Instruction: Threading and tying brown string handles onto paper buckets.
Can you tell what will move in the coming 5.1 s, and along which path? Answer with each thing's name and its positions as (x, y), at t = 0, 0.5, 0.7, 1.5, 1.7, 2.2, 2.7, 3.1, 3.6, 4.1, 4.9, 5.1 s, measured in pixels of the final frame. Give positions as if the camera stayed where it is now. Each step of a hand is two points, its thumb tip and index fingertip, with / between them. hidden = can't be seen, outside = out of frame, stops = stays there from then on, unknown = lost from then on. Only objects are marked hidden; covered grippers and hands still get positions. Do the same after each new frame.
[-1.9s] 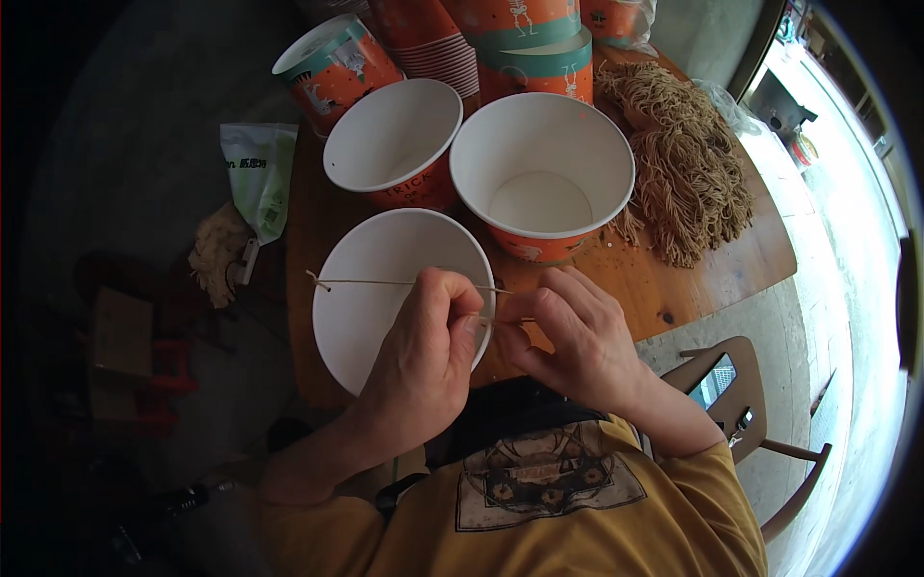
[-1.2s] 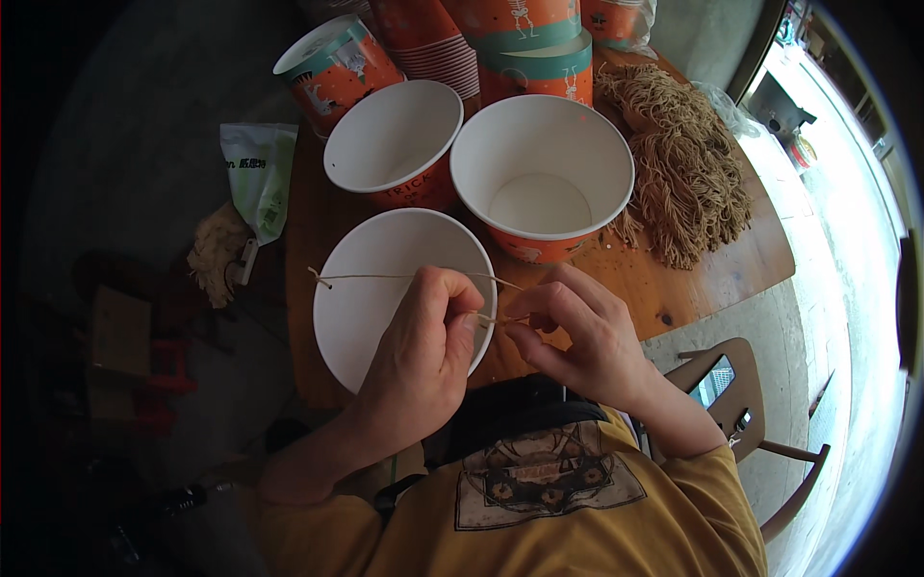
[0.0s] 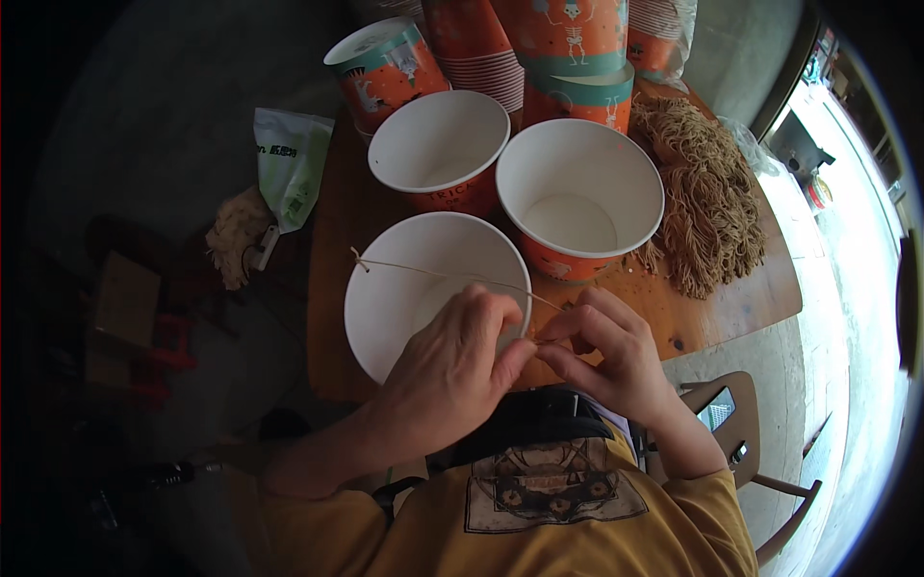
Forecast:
orange paper bucket: (433, 296) (440, 302) (433, 300) (420, 340) (340, 279) (331, 13) (398, 28) (372, 44) (388, 81) (385, 71) stops
brown string handle: (462, 277) (464, 286) (455, 281) (412, 266) (349, 187) hidden hidden hidden hidden hidden hidden hidden
orange paper bucket: (440, 150) (440, 150) (440, 150) (440, 150) (440, 150) (440, 150) (416, 188) (399, 240) (395, 245) (401, 246) stops
left hand: (508, 346)/(504, 320) (485, 407)/(491, 363) (462, 404)/(465, 365) (388, 340)/(393, 294) (229, 183)/(245, 158) (246, 68)/(263, 68) (353, 195)/(372, 188) (342, 233)/(355, 212) (335, 232)/(342, 207) (341, 326)/(337, 266) (359, 324)/(346, 277) (361, 319)/(355, 287)
right hand: (541, 357)/(553, 337) (510, 351)/(532, 333) (502, 342)/(525, 326) (471, 321)/(493, 293) (476, 384)/(391, 205) outside outside (337, 4)/outside (350, 46)/(377, 29) (664, 11)/outside (727, 126)/(725, 127) (741, 193)/(741, 185)

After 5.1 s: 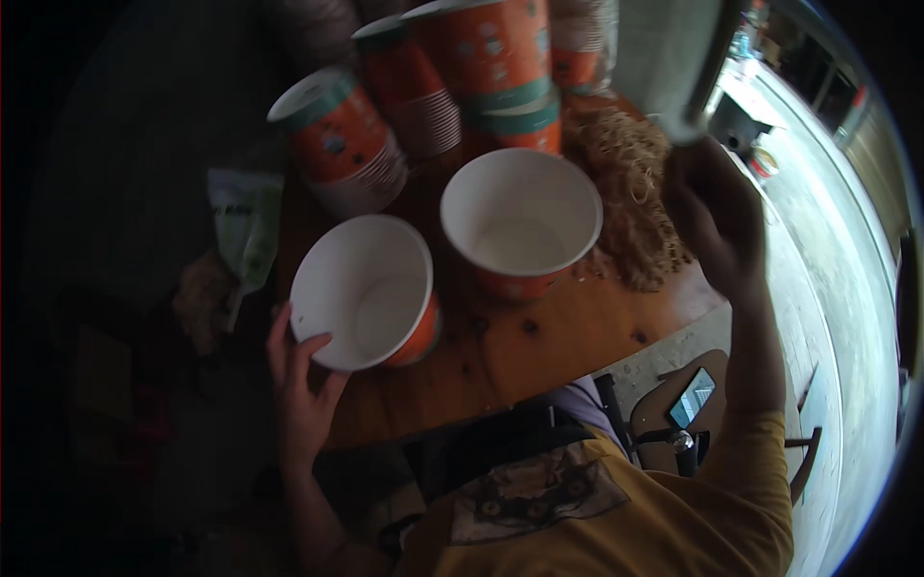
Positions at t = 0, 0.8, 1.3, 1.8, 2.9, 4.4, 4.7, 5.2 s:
orange paper bucket: (367, 293) (358, 300) (358, 300) (358, 300) (357, 312) (370, 337) (400, 331) (400, 331)
brown string handle: hidden (508, 358) (502, 330) (508, 348) (586, 326) (554, 316) (471, 344) (463, 340)
left hand: (338, 368)/(327, 338) (440, 339)/(443, 306) (442, 405)/(451, 414) (427, 395)/(420, 392) (340, 347)/(338, 295) (426, 355)/(426, 356) (421, 327)/(419, 328) (470, 336)/(475, 329)
right hand: (669, 192)/(668, 184) (435, 332)/(432, 332) (569, 255)/(570, 245) (587, 272)/(577, 256) (450, 328)/(443, 323) (455, 359)/(460, 352) (492, 351)/(501, 342) (438, 318)/(443, 308)

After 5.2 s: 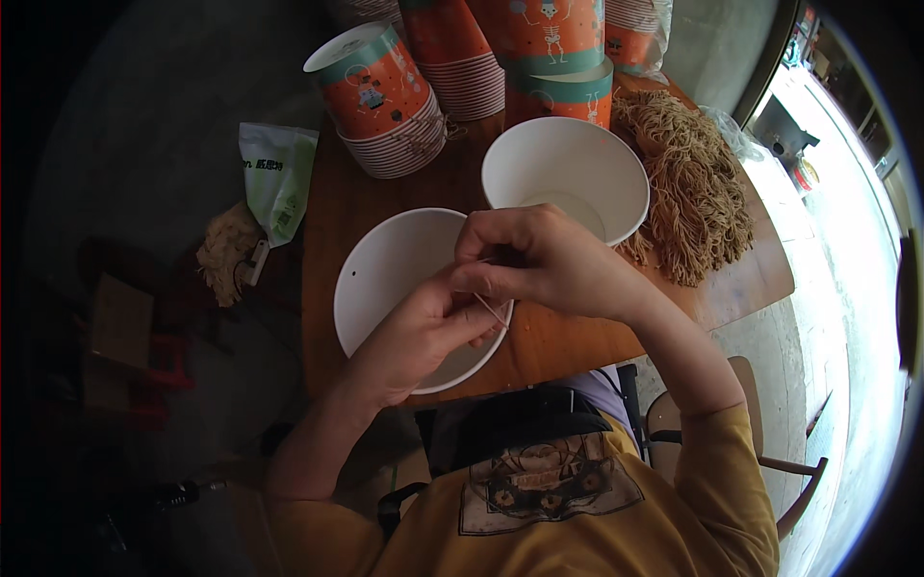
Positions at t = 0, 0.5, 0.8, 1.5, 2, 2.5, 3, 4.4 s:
brown string handle: (492, 310) (515, 296) (518, 281) (524, 314) (516, 318) (607, 275) (530, 309) (511, 310)
left hand: (500, 306)/(506, 299) (498, 300)/(509, 301) (496, 296)/(508, 294) (504, 321)/(498, 297) (506, 326)/(504, 302) (504, 324)/(516, 305) (472, 290)/(480, 262) (502, 310)/(506, 276)
right hand: (469, 283)/(474, 273) (517, 311)/(534, 291) (494, 335)/(518, 323) (525, 321)/(522, 295) (531, 323)/(535, 310) (521, 329)/(534, 311) (520, 315)/(531, 303) (522, 313)/(532, 306)

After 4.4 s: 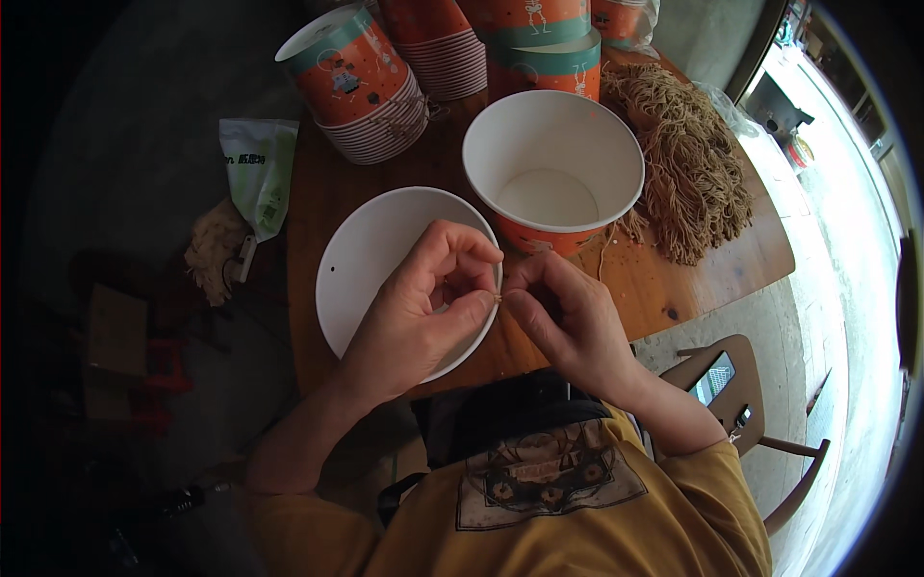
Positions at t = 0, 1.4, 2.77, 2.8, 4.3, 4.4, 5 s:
brown string handle: (500, 297) (517, 298) (510, 300) (510, 300) (525, 291) (528, 291) (540, 286)
left hand: (490, 298)/(493, 261) (506, 307)/(512, 267) (499, 305)/(490, 293) (499, 304)/(490, 292) (510, 303)/(501, 292) stops
right hand: (512, 300)/(522, 291) (529, 285)/(518, 293) (519, 304)/(518, 300) (519, 305)/(518, 299) (537, 287)/(533, 284) (545, 284)/(541, 281) (566, 278)/(560, 270)

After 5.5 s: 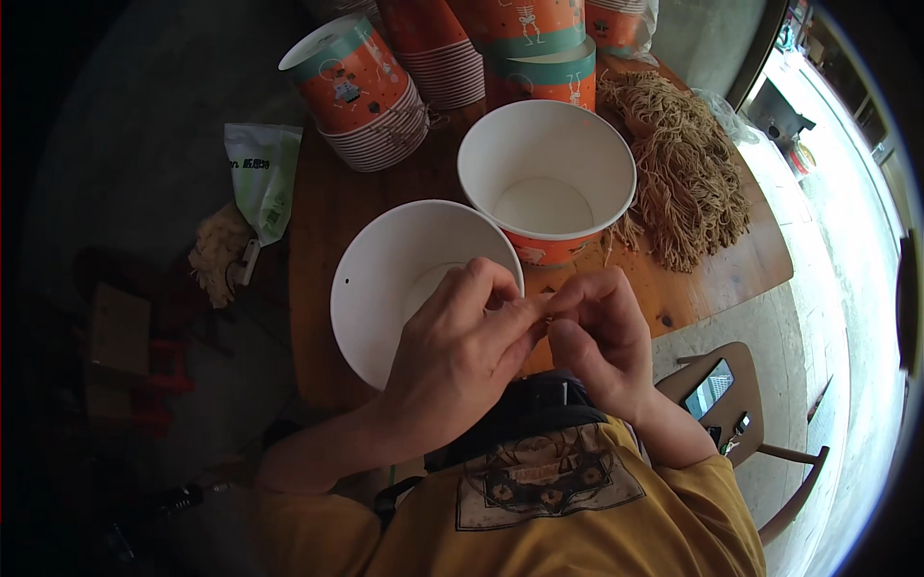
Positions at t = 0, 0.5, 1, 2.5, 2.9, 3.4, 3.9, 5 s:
orange paper bucket: (426, 294) (436, 297) (391, 261) (361, 266) (363, 276) stops
brown string handle: (549, 317) (527, 338) (502, 361) (424, 246) (407, 238) (420, 238) (427, 249) (437, 290)
left hand: (522, 336)/(542, 299) (509, 360)/(533, 321) (408, 347)/(425, 327) (319, 352)/(325, 345) (298, 342)/(306, 324) (479, 382)/(467, 324) (454, 361)/(442, 349) (448, 386)/(436, 383)
right hand: (558, 325)/(560, 300) (562, 365)/(562, 346) (570, 376)/(544, 377) (630, 165)/(617, 170) (551, 225)/(556, 205) (463, 373)/(464, 300) (474, 385)/(473, 296) (490, 390)/(476, 358)

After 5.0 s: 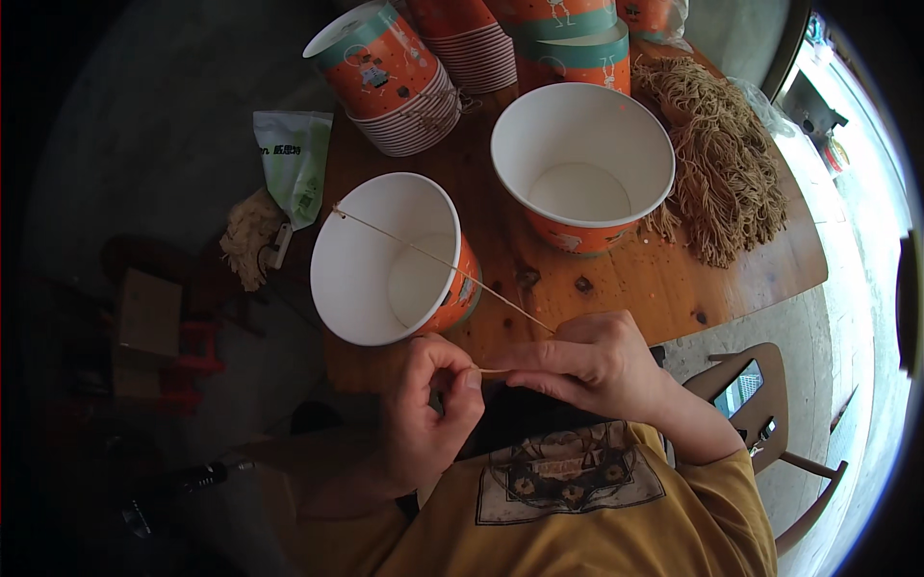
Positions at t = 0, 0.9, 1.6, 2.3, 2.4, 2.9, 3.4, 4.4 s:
brown string handle: (468, 277) (433, 213) (437, 211) (443, 212) (447, 213) (459, 220) (466, 223) (366, 239)
left hand: (475, 374)/(463, 371) (423, 317)/(428, 280) (436, 317)/(437, 277) (441, 320)/(444, 277) (442, 317)/(446, 281) (454, 293)/(453, 293) (424, 261)/(430, 272) (457, 255)/(466, 246)
right hand: (518, 381)/(505, 347) (471, 314)/(477, 305) (463, 309)/(476, 305) (464, 305)/(478, 304) (466, 306)/(481, 303) (478, 308)/(490, 299) (504, 309)/(508, 274) (468, 261)/(449, 239)

